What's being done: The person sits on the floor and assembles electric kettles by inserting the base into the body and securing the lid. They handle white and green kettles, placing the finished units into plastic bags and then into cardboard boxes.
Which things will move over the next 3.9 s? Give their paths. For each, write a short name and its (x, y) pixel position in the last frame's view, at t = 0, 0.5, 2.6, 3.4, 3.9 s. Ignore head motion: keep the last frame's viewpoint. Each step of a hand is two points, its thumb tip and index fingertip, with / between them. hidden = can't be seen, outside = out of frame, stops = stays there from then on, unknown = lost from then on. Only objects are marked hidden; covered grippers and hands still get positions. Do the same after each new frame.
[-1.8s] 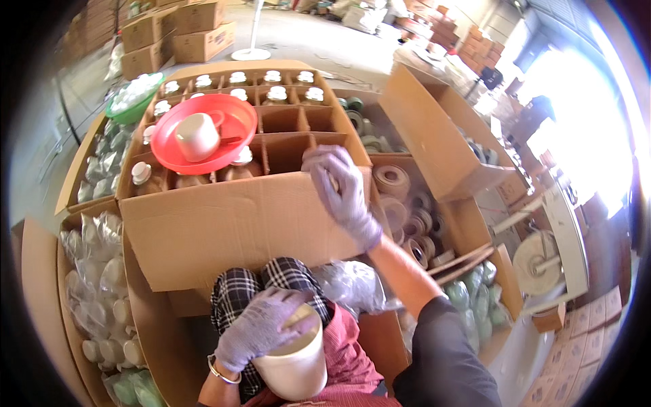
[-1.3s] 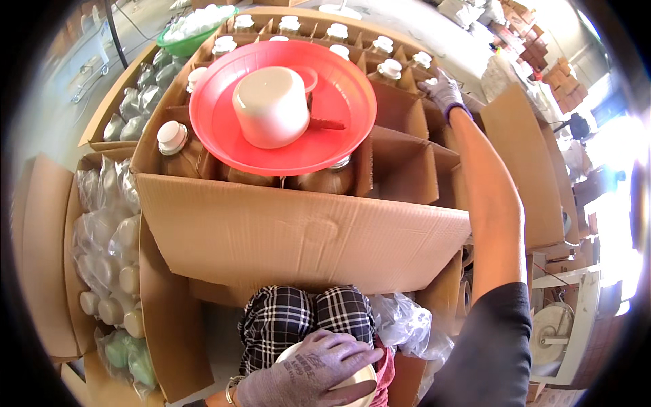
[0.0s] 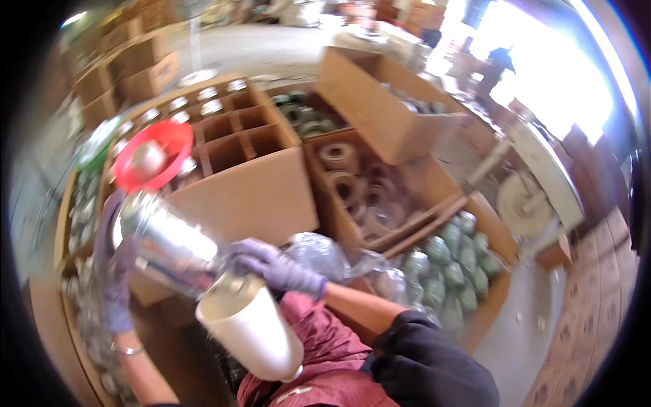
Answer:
white kettle body: (250, 328) (234, 350) (210, 290) (255, 321) (257, 319)
silver glass liner: (173, 244) (167, 342) (252, 274) (238, 298) (233, 296)
beige round kettle base: hidden hidden hidden (375, 207) (361, 173)
left hand: (130, 241)/(126, 196) (185, 336)/(164, 305) (184, 322)/(178, 298) (238, 308)/(233, 286) (242, 279)/(228, 250)
right hand: (240, 260)/(233, 251) (308, 372)/(292, 341) (261, 318)/(255, 232) (364, 208)/(368, 207) (351, 199)/(358, 189)

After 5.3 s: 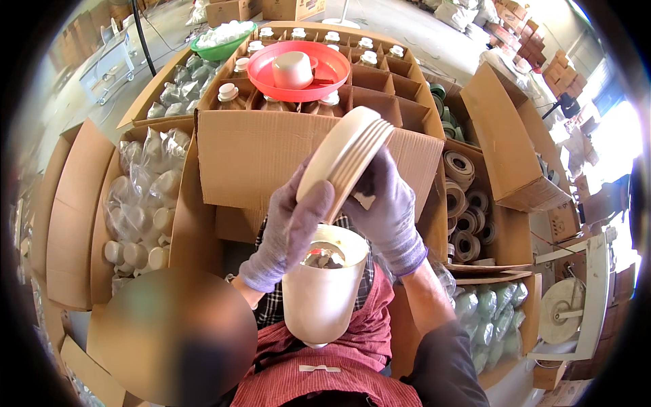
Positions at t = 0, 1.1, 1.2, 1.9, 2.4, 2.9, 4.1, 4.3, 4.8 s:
white kettle body: (321, 287) (318, 296) (316, 295) (342, 344) (347, 298) (355, 296) (305, 249) (257, 212) (189, 129)
beige round kettle base: (344, 163) (331, 243) (331, 242) (412, 345) (418, 296) (424, 296) (393, 228) (296, 151) (153, 90)
beige cup lid: (292, 70) (292, 70) (292, 70) (292, 70) (292, 70) (292, 70) (292, 70) (292, 70) (289, 49)
left hand: (335, 189)/(339, 163) (317, 268)/(325, 233) (315, 241)/(324, 217) (319, 300)/(321, 305) (328, 315)/(334, 293) (332, 283)/(342, 274) (258, 236)/(266, 221) (210, 225)/(207, 206) (216, 180)/(214, 162)
right hand: (335, 197)/(366, 141) (351, 219)/(327, 223) (354, 230)/(338, 218) (417, 329)/(413, 332) (409, 283)/(404, 256) (421, 258)/(402, 245) (397, 202)/(372, 176) (322, 106)/(321, 82) (292, 74)/(286, 33)

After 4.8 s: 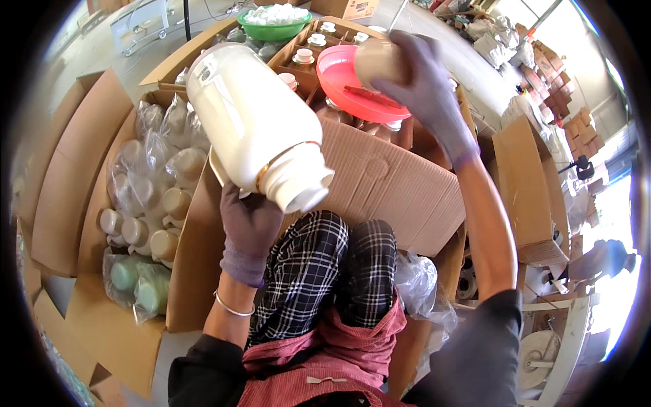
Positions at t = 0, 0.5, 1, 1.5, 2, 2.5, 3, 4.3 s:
white kettle body: (256, 120) (291, 124) (241, 164) (226, 243) (264, 266) (263, 267) (296, 241) (347, 325)
beige round kettle base: (212, 56) (230, 16) (153, 75) (214, 187) (304, 235) (326, 270) (365, 258) hidden
beige cup lid: (380, 64) (350, 236) (340, 266) hidden hidden hidden hidden (377, 255)
red pronged tool: (372, 98) (372, 98) (372, 98) (360, 92) (416, 115) (369, 304) (397, 264) (395, 100)
left hand: (265, 183)/(264, 160) (314, 222)/(302, 196) (307, 246)/(294, 217) (212, 247)/(211, 231) (241, 226)/(256, 227) (269, 229)/(277, 232) (238, 218)/(245, 209) (357, 323)/(375, 304)
right hand: (375, 91)/(383, 46) (382, 228)/(343, 210) (348, 300)/(361, 247) (365, 102)/(370, 98) (392, 109)/(389, 111) (363, 287)/(366, 281) (388, 246)/(385, 252) (401, 94)/(407, 83)

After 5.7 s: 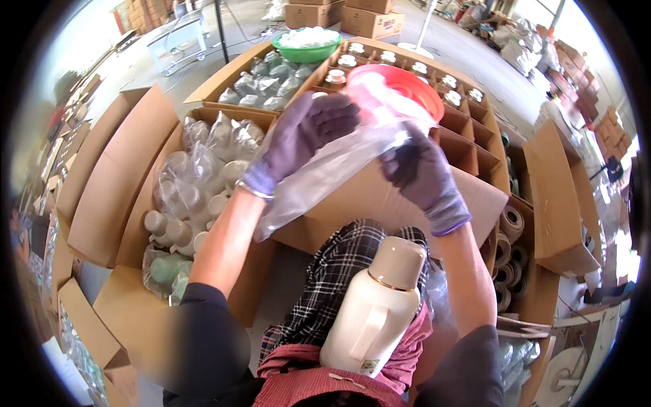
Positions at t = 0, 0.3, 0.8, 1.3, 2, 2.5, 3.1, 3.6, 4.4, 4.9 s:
white kettle body: (370, 322) (370, 322) (370, 322) (370, 329) (350, 320) (246, 255) (479, 379) outside hidden hidden
beige round kettle base: hidden hidden hidden hidden hidden (272, 307) outside hidden hidden hidden
beige cup lid: (398, 263) (398, 263) (398, 263) (403, 272) (384, 259) (436, 293) (488, 325) outside hidden hidden
clear plastic bag: (336, 163) (433, 166) (424, 206) (383, 268) (369, 299) (247, 250) (488, 376) outside hidden hidden
green kettle body: hidden hidden hidden hidden outside outside outside (543, 367) (404, 284) (395, 290)
green cup lid: hidden hidden hidden hidden outside outside hidden hidden (460, 103) (416, 108)
left hand: (303, 95)/(349, 104) (364, 221)/(374, 178) (369, 198)/(367, 194) (323, 362)/(339, 356) (300, 312)/(314, 292) (200, 275)/(202, 273) (439, 360)/(441, 363) (449, 388)/(469, 368) (386, 278)/(393, 261) (380, 253)/(391, 267)
right hand: (410, 126)/(387, 136) (488, 145)/(468, 137) (442, 227)/(461, 200) (417, 295)/(424, 288) (363, 380)/(367, 376) outside/(454, 405) unknown

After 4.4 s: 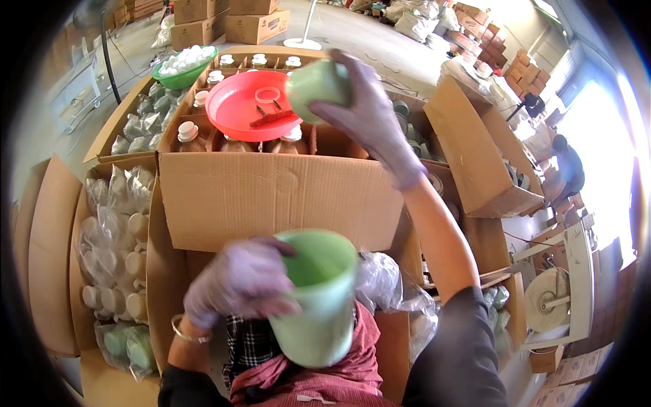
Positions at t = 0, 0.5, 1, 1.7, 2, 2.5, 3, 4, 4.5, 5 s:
green kettle body: (313, 298) (311, 303) (307, 307) (295, 323) (295, 323) (261, 338) (244, 336) (251, 337) (273, 288) (303, 325)
green cup lid: (318, 92) (281, 108) stops
silver glass liner: hidden (337, 91) (345, 74) (308, 185) (284, 244) (218, 318) (238, 324) (292, 334) (300, 317) (307, 304)
left hand: (287, 301)/(288, 282) (278, 274)/(295, 284) (274, 265)/(292, 278) (274, 213)/(241, 140) (287, 229)/(280, 175) (234, 328)/(219, 288) (230, 331)/(226, 310) (235, 296)/(235, 276) (235, 246)/(237, 217) (302, 322)/(300, 291)
right hand: (321, 113)/(344, 60) (328, 86)/(341, 74) (360, 60)/(373, 45) (358, 227)/(347, 207) (342, 277)/(325, 238) (323, 320)/(302, 263) (300, 380)/(252, 331) (280, 389)/(261, 321) (320, 359)/(336, 304) (412, 258)/(410, 250)

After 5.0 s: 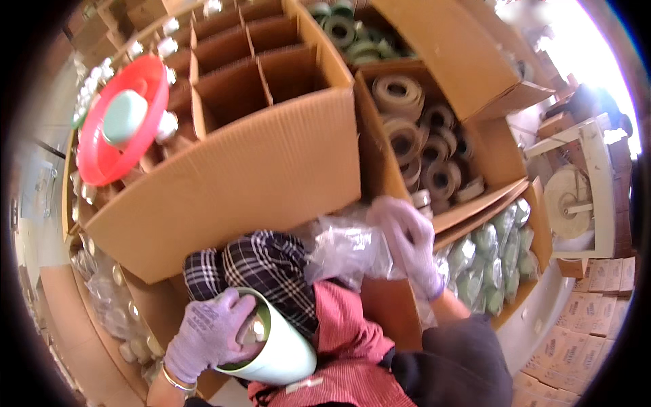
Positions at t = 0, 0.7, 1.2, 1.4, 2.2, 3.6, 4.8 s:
green kettle body: (267, 341) (256, 336) (272, 331) (264, 320) (253, 278) (254, 345) (254, 345)
silver glass liner: (252, 330) (260, 355) (257, 315) (251, 304) (263, 291) (214, 356) (214, 356)
green round kettle base: hidden hidden hidden hidden (389, 8) (139, 226) (128, 268)
left hand: (262, 340)/(249, 306) (262, 354)/(247, 301) (268, 332)/(251, 295) (259, 309)/(248, 280) (269, 300)/(262, 267) (159, 248)/(96, 218) (173, 296)/(140, 212)
right hand: (385, 220)/(379, 210) (319, 211)/(326, 200) (354, 281)/(346, 265) (363, 113)/(357, 126) (397, 20)/(400, 21) (148, 228)/(169, 124) (245, 381)/(117, 298)

